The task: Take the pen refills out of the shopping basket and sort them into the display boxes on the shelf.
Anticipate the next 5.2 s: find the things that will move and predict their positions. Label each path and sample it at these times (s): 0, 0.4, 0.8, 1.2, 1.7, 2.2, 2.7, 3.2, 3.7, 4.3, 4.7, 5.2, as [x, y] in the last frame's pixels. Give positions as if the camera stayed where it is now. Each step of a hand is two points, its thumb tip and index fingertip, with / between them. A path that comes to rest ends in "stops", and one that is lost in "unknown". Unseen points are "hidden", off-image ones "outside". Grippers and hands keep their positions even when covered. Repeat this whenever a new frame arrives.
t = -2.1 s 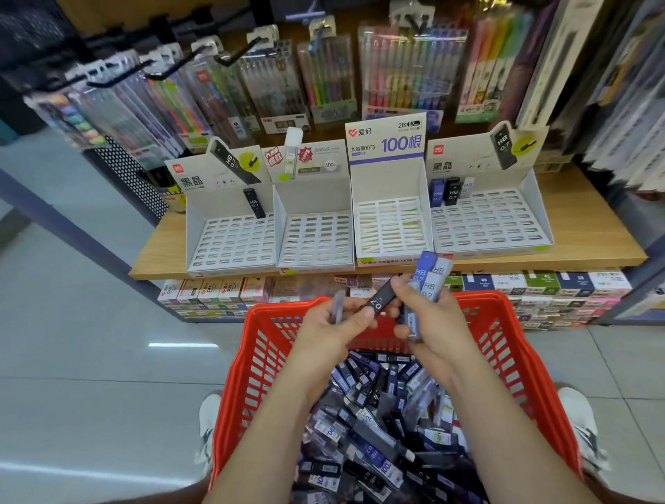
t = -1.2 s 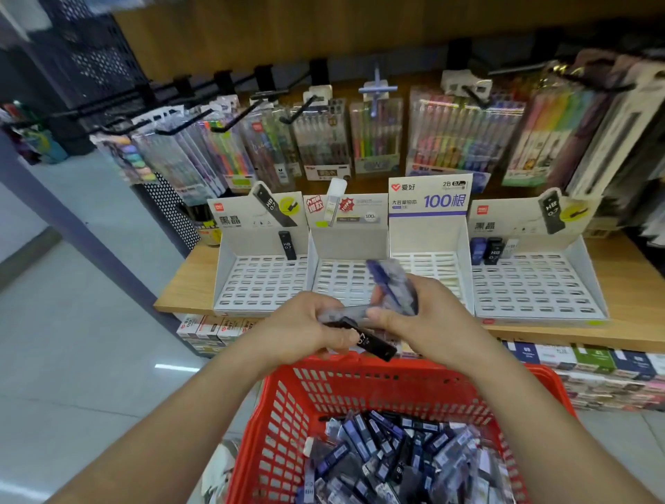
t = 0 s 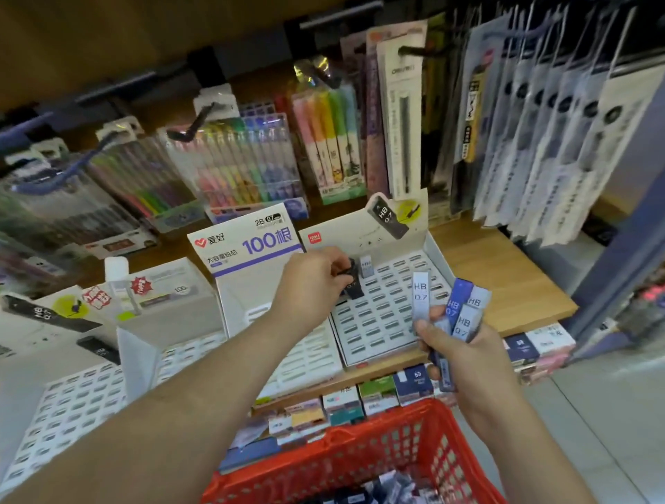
translucent grey lead refill case: [421, 299] [410, 306] [392, 317] [364, 265] [368, 268] [372, 272] [369, 272] [369, 272] [369, 272] [369, 272] [369, 272] hidden
translucent grey lead refill case: hidden hidden hidden [437, 316] [425, 322] [425, 323] [388, 317] [385, 307] [364, 359] [170, 370] [34, 380] [101, 352]
blue lead refill case: [455, 307] [447, 309] [429, 314] [465, 299] [466, 304] [471, 306] [485, 296] [424, 302] [383, 314] [289, 339] [181, 379] [168, 396]
translucent grey lead refill case: [468, 322] [462, 325] [446, 326] [478, 318] [477, 321] [481, 322] [495, 315] [439, 320] [404, 328] [308, 346] [205, 382] [190, 398]
left hand: [349, 273]/[349, 262] [351, 266]/[363, 261] [384, 298]/[390, 286] [359, 247]/[359, 242] [366, 246]/[367, 244] [367, 252]/[371, 255] [371, 316]/[367, 300] [386, 337]/[375, 332] [339, 321]/[341, 300] [143, 340]/[145, 343] [7, 374]/[17, 369] [83, 345]/[96, 333]
right hand: [416, 321]/[426, 319] [408, 326]/[416, 325] [400, 336]/[405, 330] [431, 326]/[431, 300] [425, 315]/[429, 311] [434, 322]/[429, 314] [443, 308]/[443, 308] [382, 321]/[388, 317] [354, 330]/[355, 343] [268, 348]/[266, 370] [163, 400]/[168, 404] [149, 417]/[166, 427]

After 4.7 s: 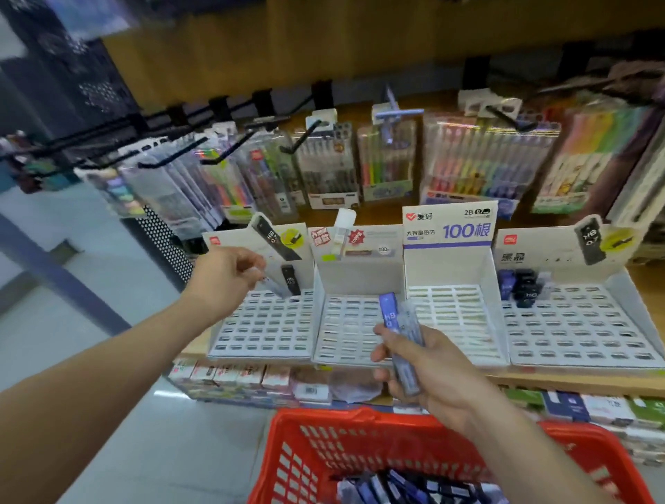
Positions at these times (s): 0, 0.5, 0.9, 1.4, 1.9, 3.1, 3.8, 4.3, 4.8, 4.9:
translucent grey lead refill case: [270, 283] [297, 280] [302, 277] [304, 278] hidden [304, 280] [304, 280] [304, 280] hidden hidden
blue lead refill case: [391, 319] [369, 330] [371, 316] [384, 307] [368, 310] [274, 282] [276, 283] [278, 283] [274, 278] [274, 278]
translucent grey lead refill case: hidden hidden hidden hidden [385, 309] [389, 322] [394, 318] [402, 314] hidden hidden
translucent grey lead refill case: [410, 327] [385, 338] [389, 329] [396, 319] [390, 328] [406, 327] [396, 330] [399, 330] [401, 307] [402, 302]
left hand: [258, 272]/[264, 270] [290, 270]/[296, 264] [294, 260]/[301, 254] [295, 264]/[303, 266] [344, 277]/[353, 275] [264, 267]/[275, 270] [270, 269]/[282, 264] [267, 269]/[273, 268] [408, 297]/[410, 290] [397, 291]/[398, 287]
right hand: [377, 329]/[373, 335] [354, 340]/[354, 353] [362, 341]/[356, 340] [368, 325]/[368, 334] [360, 337]/[350, 331] [369, 346]/[352, 340] [362, 341]/[356, 336] [371, 329]/[363, 328] [361, 323]/[362, 328] [375, 306]/[364, 321]

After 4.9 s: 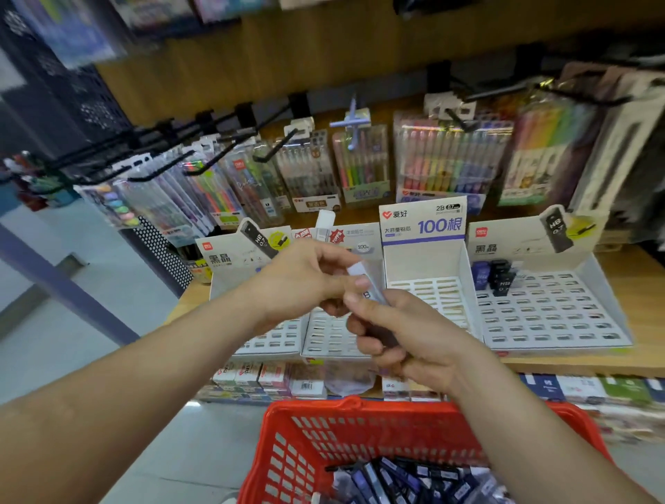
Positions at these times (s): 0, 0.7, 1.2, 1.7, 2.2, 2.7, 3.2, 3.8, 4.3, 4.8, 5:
translucent grey lead refill case: [344, 320] [315, 322] [507, 271] [527, 278] [521, 283] stops
translucent grey lead refill case: hidden hidden [552, 301] [577, 316] [591, 294] [580, 303] [549, 280] [522, 287] hidden hidden hidden
translucent grey lead refill case: [369, 292] [340, 330] [562, 308] [585, 324] [601, 304] [596, 303] [605, 294] [593, 306] [578, 308] [526, 288] [529, 294]
left hand: [365, 282]/[367, 280] [328, 296]/[328, 283] [480, 259]/[490, 252] [523, 268]/[528, 262] [521, 268]/[528, 267] [580, 279]/[581, 273] [545, 259]/[546, 265] [533, 269]/[528, 276] [554, 268]/[556, 267] [525, 272]/[526, 260] [529, 283]/[530, 271]
right hand: [341, 296]/[336, 312] [320, 284]/[318, 344] [562, 307]/[567, 315] [587, 321]/[583, 323] [604, 297]/[590, 300] [592, 295]/[570, 293] [610, 289]/[592, 295] [598, 302]/[585, 294] [578, 303]/[571, 295] [602, 340]/[572, 305] [605, 357]/[562, 313]

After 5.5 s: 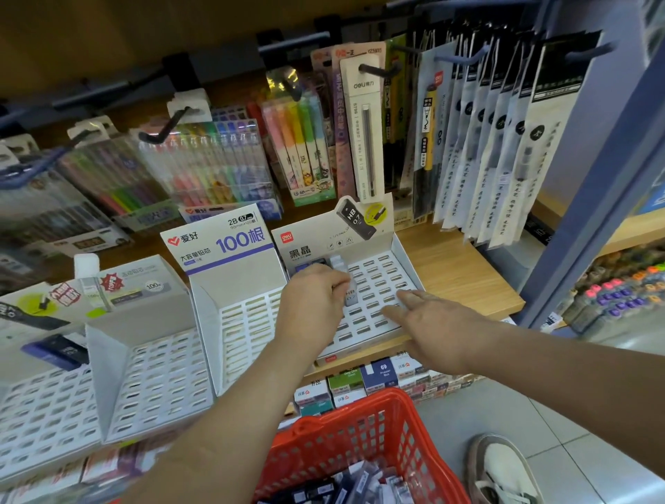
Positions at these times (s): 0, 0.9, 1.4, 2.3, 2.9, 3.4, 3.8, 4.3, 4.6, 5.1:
left hand: [342, 279]/[349, 270] outside outside outside outside outside outside outside outside outside
right hand: [408, 337]/[376, 299] outside/[380, 478] outside/[376, 500] outside outside outside outside outside outside outside

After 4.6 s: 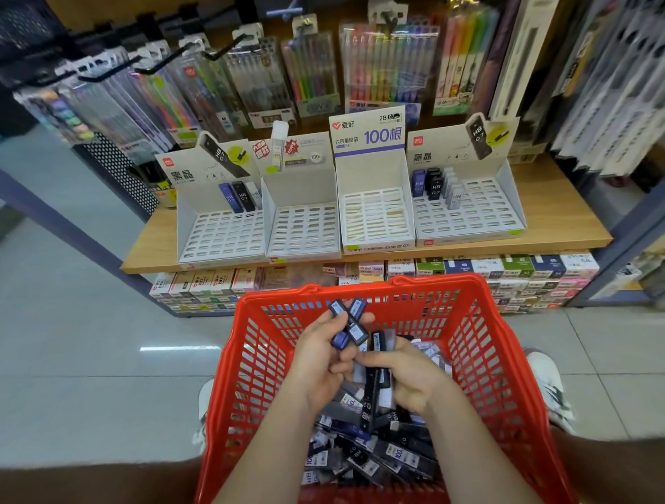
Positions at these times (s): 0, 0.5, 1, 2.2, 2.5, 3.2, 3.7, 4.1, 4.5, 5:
black lead refill case: [348, 322] [353, 310] [356, 298] [376, 266] [399, 244] [440, 185] [447, 183] [451, 178] stops
black lead refill case: [370, 395] [371, 351] [382, 327] hidden hidden [466, 250] [469, 238] [459, 228] [444, 191] [444, 192]
blue lead refill case: [348, 324] [358, 314] [371, 314] [392, 302] [408, 276] [455, 238] [464, 225] [456, 216] [481, 231] [476, 235]
translucent grey lead refill case: hidden [389, 337] [402, 323] [423, 276] [445, 255] [495, 239] [500, 239] [492, 235] [504, 256] [499, 259]
bunch of black and grey refill cases: [382, 369] [397, 345] [408, 334] [430, 299] [445, 280] [484, 260] [483, 256] [475, 253] [489, 269] [484, 271]
left hand: [348, 317]/[361, 311] [355, 305]/[365, 307] [356, 291]/[365, 304] [374, 280]/[394, 250] [385, 236]/[397, 222] [434, 177]/[437, 168] [443, 176]/[447, 176] [457, 221]/[452, 210] [434, 179]/[434, 174] [442, 180]/[442, 174]
right hand: [353, 359]/[346, 355] [365, 309]/[361, 316] [378, 299]/[375, 304] [394, 269]/[389, 272] [413, 250]/[416, 253] [469, 223]/[471, 233] [485, 217]/[477, 229] [476, 215]/[472, 224] [498, 231]/[480, 237] [493, 236]/[474, 242]

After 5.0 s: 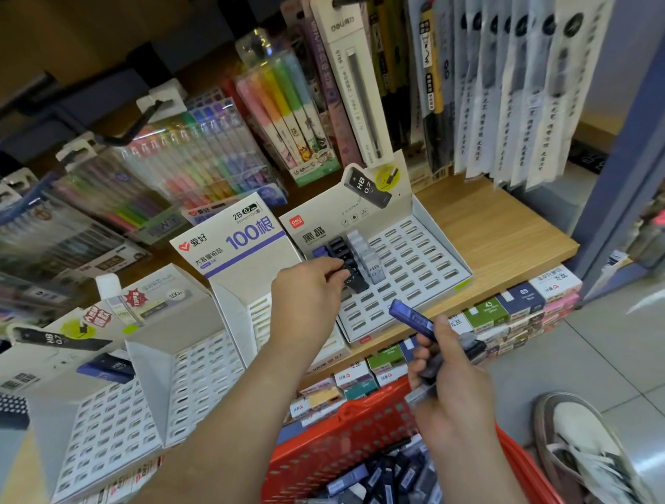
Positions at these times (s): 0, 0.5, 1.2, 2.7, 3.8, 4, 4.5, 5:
blue lead refill case: [415, 319] [401, 318] [370, 334] [323, 270] hidden hidden hidden hidden
translucent grey lead refill case: [457, 345] [455, 339] hidden [389, 333] [256, 396] [261, 422] [341, 281] [377, 276]
bunch of black and grey refill cases: [445, 372] [443, 366] [410, 376] [413, 365] [340, 411] [336, 382] [465, 366] [454, 356]
left hand: [343, 264]/[341, 252] [348, 263]/[351, 260] [357, 325]/[357, 314] [334, 263]/[341, 256] [234, 408]/[230, 410] [253, 413]/[238, 358] [329, 274]/[330, 266] [368, 263]/[367, 251]
right hand: [435, 314]/[416, 329] [422, 311]/[420, 317] [391, 306]/[381, 343] [393, 322]/[380, 316] [258, 371]/[270, 362] [236, 382]/[261, 364] [455, 306]/[444, 316] [447, 308]/[435, 316]

